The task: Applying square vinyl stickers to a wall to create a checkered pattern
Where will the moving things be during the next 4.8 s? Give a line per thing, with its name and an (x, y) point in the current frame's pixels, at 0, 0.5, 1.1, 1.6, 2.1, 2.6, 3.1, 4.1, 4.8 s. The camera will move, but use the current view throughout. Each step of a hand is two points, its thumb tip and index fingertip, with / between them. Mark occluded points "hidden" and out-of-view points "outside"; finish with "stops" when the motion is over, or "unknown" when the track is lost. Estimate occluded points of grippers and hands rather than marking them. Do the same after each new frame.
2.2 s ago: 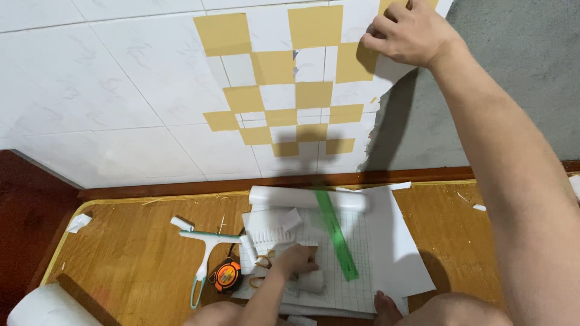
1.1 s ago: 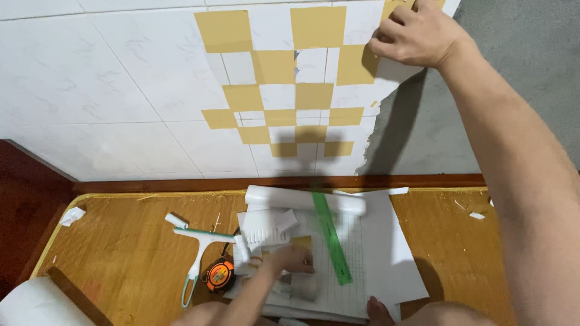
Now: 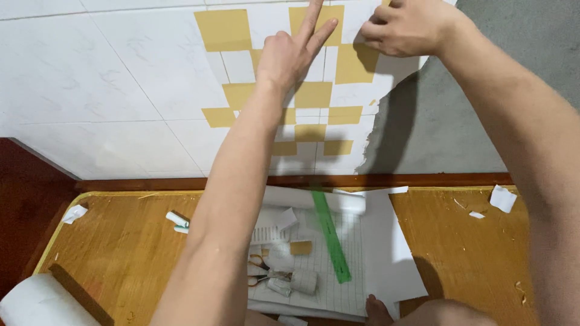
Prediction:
yellow square vinyl sticker: (390, 7) (388, 9) (391, 8) (418, 9) (426, 14) (420, 12) (415, 24) (402, 28) (411, 19)
left hand: (301, 44)/(333, 15) (295, 49)/(333, 16) (296, 51)/(331, 19) (296, 55)/(336, 24) (364, 56)/(368, 49) (404, 15)/(392, 31) (396, 37)/(389, 40) (380, 25)/(391, 9) (377, 24)/outside
right hand: (386, 36)/(376, 33) (393, 34)/(391, 35) (378, 29)/(383, 27) (403, 28)/(405, 32) (409, 36)/(412, 44) (426, 40)/(427, 42) (436, 45)/(449, 28) (426, 28)/(433, 16) (430, 21)/(436, 7)

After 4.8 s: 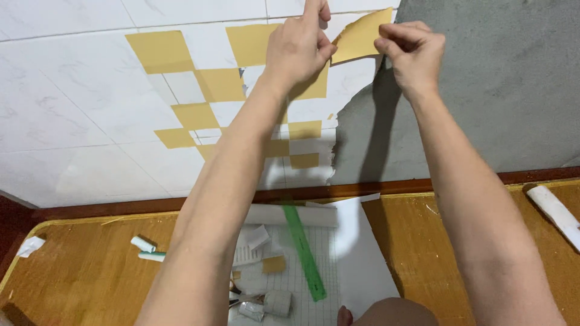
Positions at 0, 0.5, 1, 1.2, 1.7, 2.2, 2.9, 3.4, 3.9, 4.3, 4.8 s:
yellow square vinyl sticker: (361, 38) (362, 34) (363, 34) (362, 35) (362, 31) (360, 43) (336, 70) stops
yellow square vinyl sticker: (273, 264) (273, 264) (273, 264) (273, 264) (273, 264) (273, 264) (273, 264) (273, 264) (273, 264) (273, 264) (280, 275)
left hand: (325, 46)/(324, 16) (324, 42)/(322, 16) (326, 46)/(324, 25) (326, 46)/(322, 26) (321, 62)/(353, 32) (306, 65)/(338, 30) (275, 95)/(270, 79) (248, 92)/(269, 69) (246, 90)/(262, 62) (238, 187)/(237, 186) (287, 266)/(273, 257)
right hand: (379, 40)/(382, 27) (378, 45)/(383, 31) (381, 47)/(383, 34) (380, 47)/(384, 37) (358, 81)/(362, 37) (367, 86)/(383, 32) (344, 121)/(335, 77) (346, 108)/(334, 72) (357, 108)/(340, 81) (351, 119)/(359, 111) (335, 122)/(358, 101)

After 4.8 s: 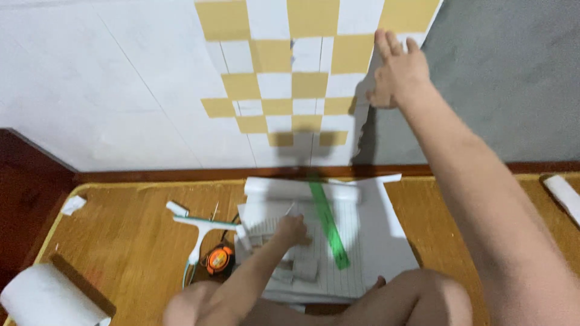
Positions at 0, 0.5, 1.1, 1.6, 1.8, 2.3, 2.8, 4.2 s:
yellow square vinyl sticker: (305, 240) (314, 117) outside outside outside outside (336, 54) hidden
left hand: (309, 236)/(295, 228) (315, 128)/(305, 136) (338, 3)/(338, 2) outside/(340, 3) outside/(334, 4) outside (314, 82)/(317, 72) (295, 258)/(293, 242)
right hand: (370, 93)/(393, 74) (313, 126)/(313, 102) (373, 6)/outside outside outside outside (359, 58)/(369, 58) (335, 233)/(333, 216)

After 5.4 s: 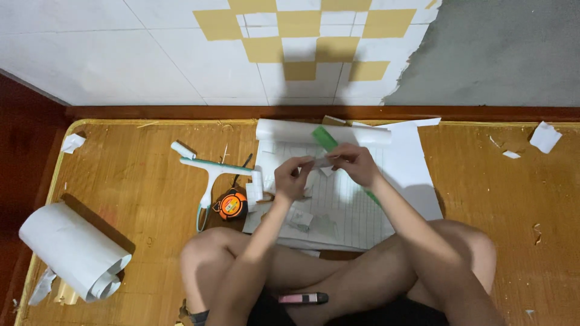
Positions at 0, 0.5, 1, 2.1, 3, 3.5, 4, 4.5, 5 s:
yellow square vinyl sticker: (323, 162) (337, 170) (371, 194) stops
white square vinyl sticker: hidden hidden hidden (337, 200) (337, 191) (333, 195) (326, 184) (326, 195) (347, 181)
left hand: (314, 162)/(314, 162) (313, 196)/(314, 176) (311, 227)/(313, 212) (330, 192)/(319, 187) (330, 191)/(318, 171) (315, 169)/(310, 192) (311, 171)/(310, 176) (310, 178)/(321, 177) (324, 176)/(326, 168)
right hand: (331, 158)/(329, 154) (349, 170)/(340, 161) (326, 192)/(325, 177) (329, 171)/(327, 173) (326, 177)/(326, 160) (330, 164)/(327, 160) (346, 149)/(333, 161) (324, 168)/(315, 168) (334, 163)/(339, 158)

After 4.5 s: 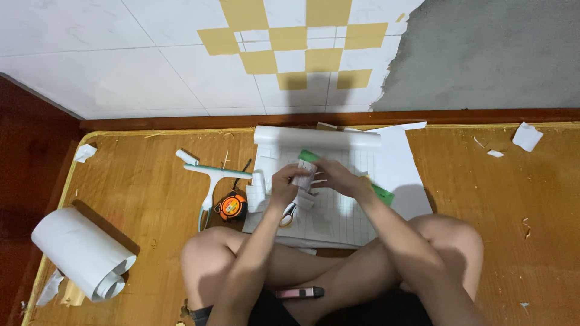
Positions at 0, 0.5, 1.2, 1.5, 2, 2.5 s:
white square vinyl sticker: (306, 175) (322, 161) (361, 127) (404, 127) (418, 154) (371, 145)
left hand: (300, 174)/(310, 172) (312, 171)/(313, 163) (333, 157)/(353, 168) (398, 217)/(401, 213) (388, 166)/(377, 172) (302, 174)/(310, 153)
right hand: (312, 164)/(305, 165) (321, 159)/(325, 155) (391, 142)/(404, 119) (456, 130)/(478, 116) (448, 132)/(485, 117) (392, 133)/(390, 114)

